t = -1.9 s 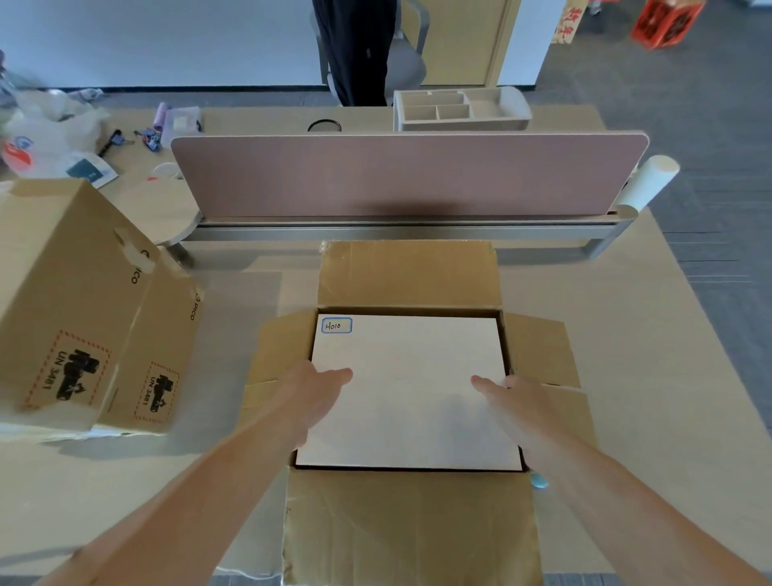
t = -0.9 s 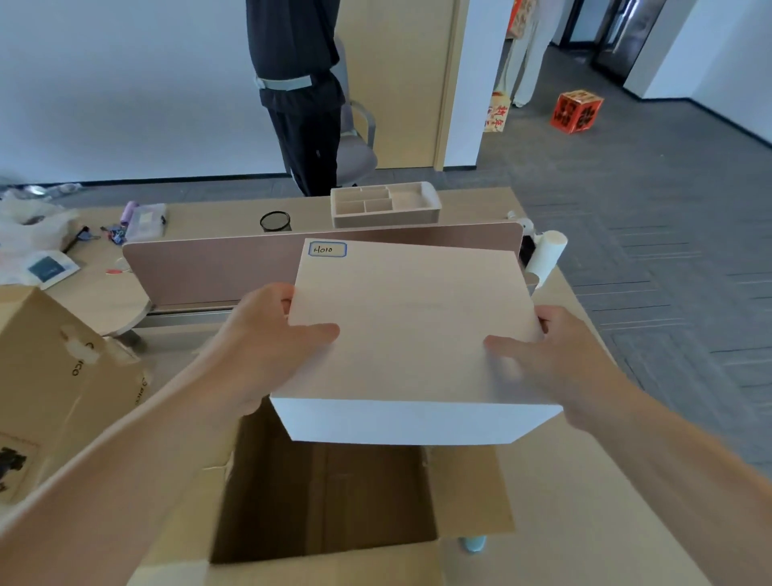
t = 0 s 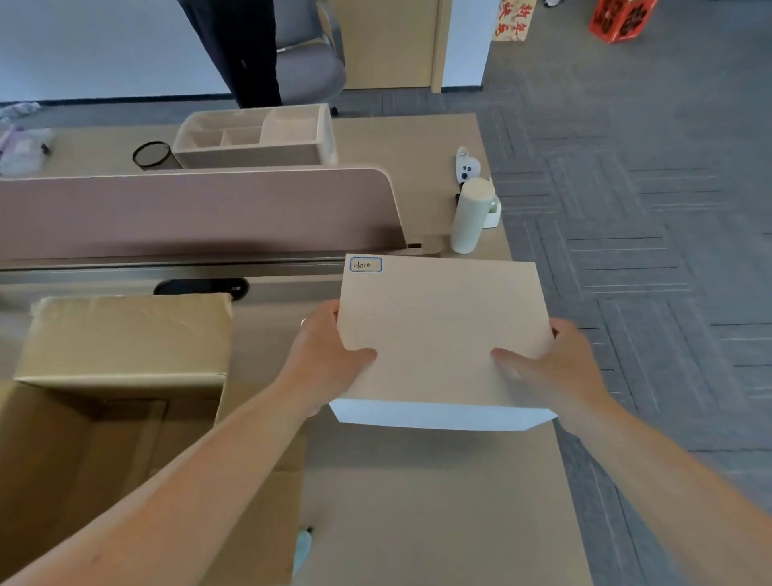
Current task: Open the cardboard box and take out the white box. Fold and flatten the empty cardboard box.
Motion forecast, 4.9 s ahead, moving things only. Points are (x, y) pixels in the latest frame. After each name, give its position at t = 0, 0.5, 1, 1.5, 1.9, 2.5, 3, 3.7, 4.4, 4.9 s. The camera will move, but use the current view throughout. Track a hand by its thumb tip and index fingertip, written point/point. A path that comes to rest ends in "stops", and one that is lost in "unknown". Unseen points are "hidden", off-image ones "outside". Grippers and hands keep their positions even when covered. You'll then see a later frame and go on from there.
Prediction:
open brown cardboard box: (121, 447) (121, 447) (121, 447) (121, 447) (121, 447) (121, 447) (105, 485) (148, 473) outside (4, 396)
left hand: (372, 352)/(359, 310) (386, 347)/(362, 312) (390, 344)/(363, 312) (278, 293)/(241, 230) (80, 366)/(62, 297) outside outside (11, 428)/(23, 412) outside outside
right hand: (494, 356)/(524, 330) (481, 347)/(515, 324) (484, 338)/(523, 310) (387, 310)/(417, 248) (216, 390)/(252, 324) (173, 468)/(214, 389) (202, 464)/(294, 402) (225, 424)/(259, 397) (64, 303)/(70, 293) (117, 438)/(84, 376)

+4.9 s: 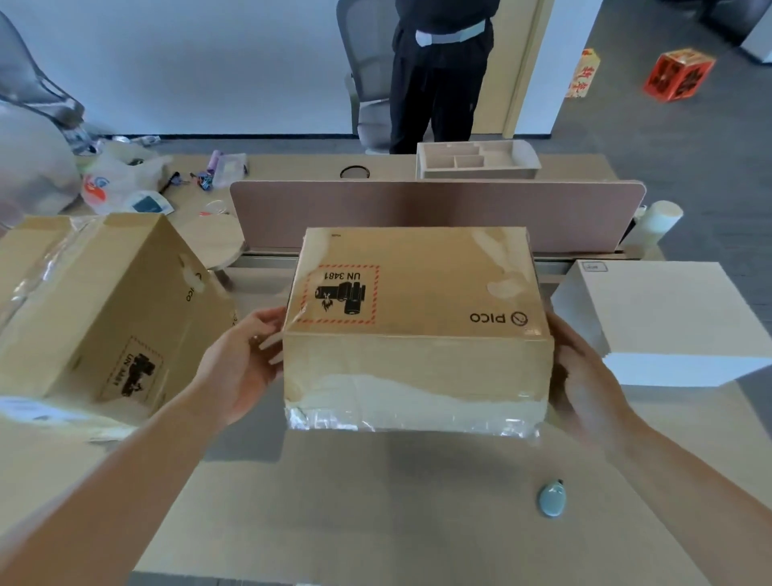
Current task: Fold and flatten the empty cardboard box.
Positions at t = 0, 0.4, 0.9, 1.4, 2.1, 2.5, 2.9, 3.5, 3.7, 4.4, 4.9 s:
open brown cardboard box: (417, 326) (417, 360) (407, 376) (406, 393) (417, 419) (419, 402) (421, 381) (419, 379) (420, 378) (427, 388) (427, 388)
small light-blue box cutter: (552, 499) (552, 499) (552, 499) (552, 499) (552, 499) (552, 499) (552, 499) (552, 499) (552, 499) (556, 507) (502, 371)
left hand: (281, 329)/(299, 314) (303, 348)/(303, 353) (308, 398)/(312, 363) (311, 399)/(312, 363) (322, 436)/(319, 369) (347, 430)/(326, 384) (317, 363)/(336, 370) (382, 395)/(366, 342) (425, 394)/(406, 343) (434, 403)/(413, 352) (468, 373)/(469, 363)
right hand: (539, 353)/(522, 305) (532, 362)/(519, 351) (508, 381)/(501, 377) (496, 387)/(495, 418) (519, 378)/(486, 395) (521, 361)/(486, 378) (520, 359)/(487, 371) (477, 404)/(502, 342) (518, 386)/(539, 366) (537, 492)/(563, 493) (490, 357)/(505, 361)

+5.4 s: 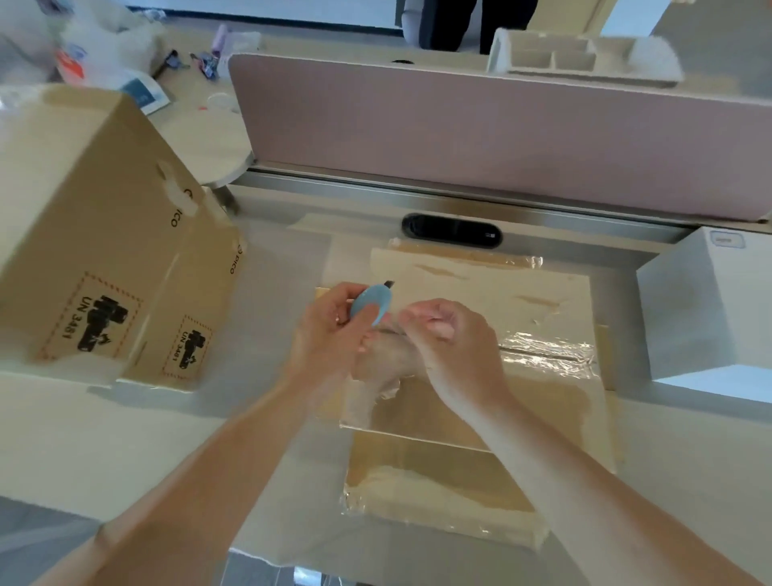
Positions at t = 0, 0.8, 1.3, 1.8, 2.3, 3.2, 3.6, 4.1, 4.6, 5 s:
small light-blue box cutter: (372, 303) (320, 312) (325, 314) (327, 323) (325, 329) (326, 349) (321, 355) (339, 345) (342, 330) (337, 346)
left hand: (374, 307)/(380, 300) (337, 310)/(347, 313) (339, 311)/(351, 314) (340, 316)/(350, 324) (340, 321)/(349, 333) (337, 342)/(347, 355) (330, 346)/(341, 359) (347, 340)/(357, 350) (353, 321)/(358, 336) (350, 342)/(356, 356)
right hand: (401, 312)/(402, 316) (375, 293)/(363, 303) (370, 293)/(363, 302) (376, 296)/(364, 303) (376, 295)/(364, 301) (376, 297)/(366, 304) (370, 294)/(366, 305) (336, 291)/(369, 313) (338, 284)/(365, 309) (335, 288)/(362, 309)

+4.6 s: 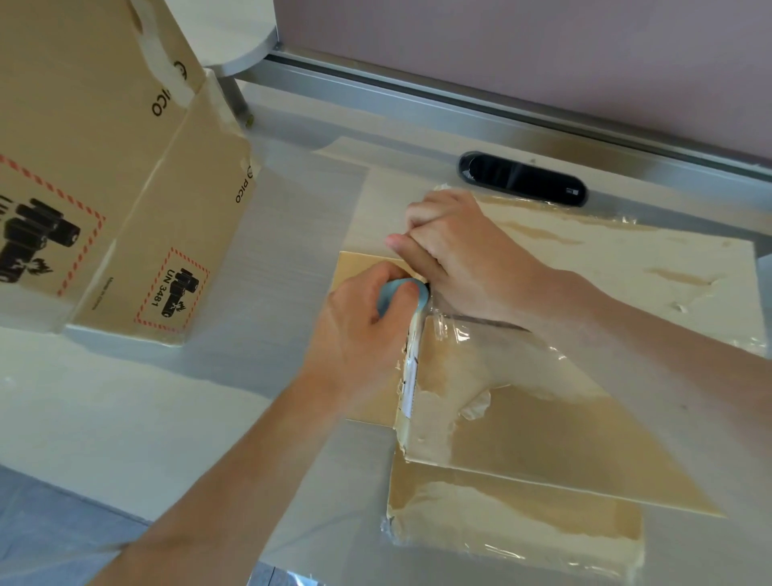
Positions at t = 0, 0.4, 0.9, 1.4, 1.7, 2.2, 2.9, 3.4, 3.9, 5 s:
open brown cardboard box: (573, 375) (570, 376) (555, 374) (555, 374) (526, 370) (521, 371) (530, 371) (537, 366) (542, 367) (572, 371)
small light-blue box cutter: (403, 296) (393, 319) (389, 245) outside outside outside outside outside outside outside
left hand: (408, 283)/(412, 305) (398, 313)/(408, 334) (379, 248)/(398, 243) outside outside/(767, 321) outside/(755, 333) outside/(747, 337) outside/(748, 335) outside/(746, 340) outside/(749, 505)
right hand: (391, 228)/(423, 267) (385, 232)/(420, 267) (506, 138)/(503, 191) outside outside/(770, 396) outside outside/(754, 394) outside/(750, 391) outside/(756, 428) outside

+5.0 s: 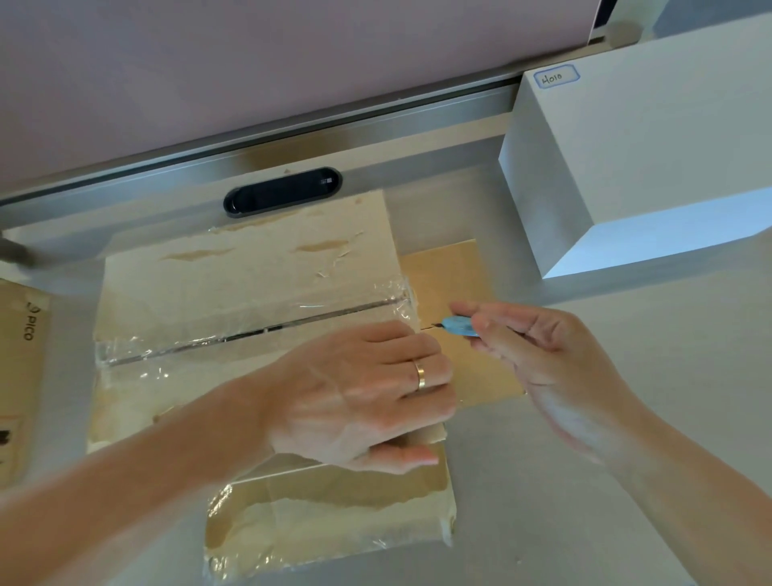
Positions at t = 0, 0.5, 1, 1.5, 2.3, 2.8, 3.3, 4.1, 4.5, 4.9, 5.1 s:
open brown cardboard box: (265, 356) (254, 361) (243, 366) (237, 369) (242, 378) (246, 386) (237, 387) (223, 375) (227, 368) (234, 367) (240, 372)
small light-blue box cutter: (461, 326) (447, 321) (437, 312) (428, 306) (443, 321) (435, 247) (355, 304) (356, 302) (360, 299) (355, 291) (361, 292)
right hand: (476, 326)/(455, 304) (443, 332)/(443, 298) (427, 317)/(430, 290) (418, 307)/(422, 284) (426, 318)/(434, 300) (443, 238)/(448, 239) (381, 341)/(412, 332) (371, 361)/(410, 337) (375, 336)/(400, 340) (377, 350)/(401, 334) (386, 343)/(399, 339)

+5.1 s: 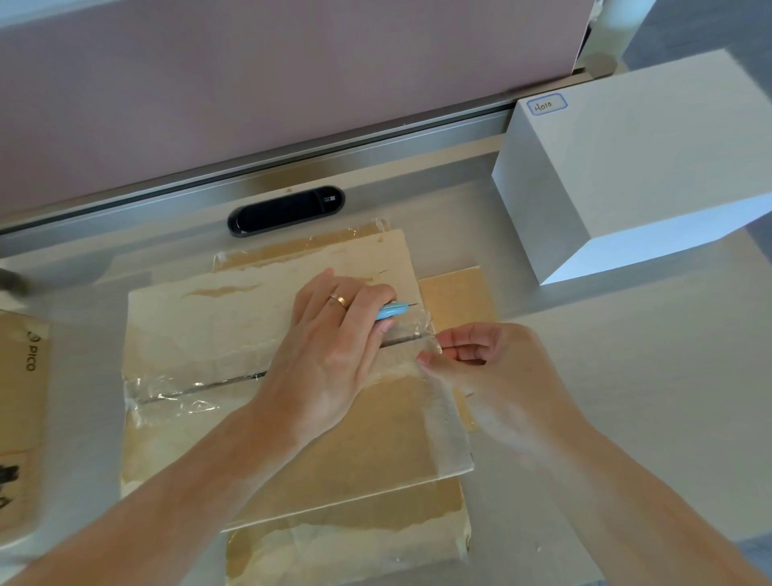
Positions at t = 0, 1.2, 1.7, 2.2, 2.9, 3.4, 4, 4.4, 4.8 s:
open brown cardboard box: (296, 393) (366, 383) (365, 378) (349, 401) (330, 430) (330, 430) (340, 451) (333, 471) (297, 564)
small light-blue box cutter: (392, 311) (438, 320) (252, 377) (184, 409) (263, 362) (585, 392) (594, 506) (620, 569) (620, 569)
left hand: (375, 314)/(381, 303) (421, 318)/(412, 316) (229, 398)/(236, 375) (157, 423)/(168, 406) (273, 360)/(277, 330) (443, 410)/(420, 339) (433, 512)/(390, 351) (409, 492)/(394, 343) (336, 481)/(359, 486)
right hand: (417, 357)/(429, 352) (477, 312)/(484, 325) (483, 303)/(492, 313) (473, 315)/(480, 322) (428, 338)/(441, 346) (567, 357)/(545, 367) (594, 491)/(605, 497) (582, 419)/(576, 422) (593, 304)/(460, 414)

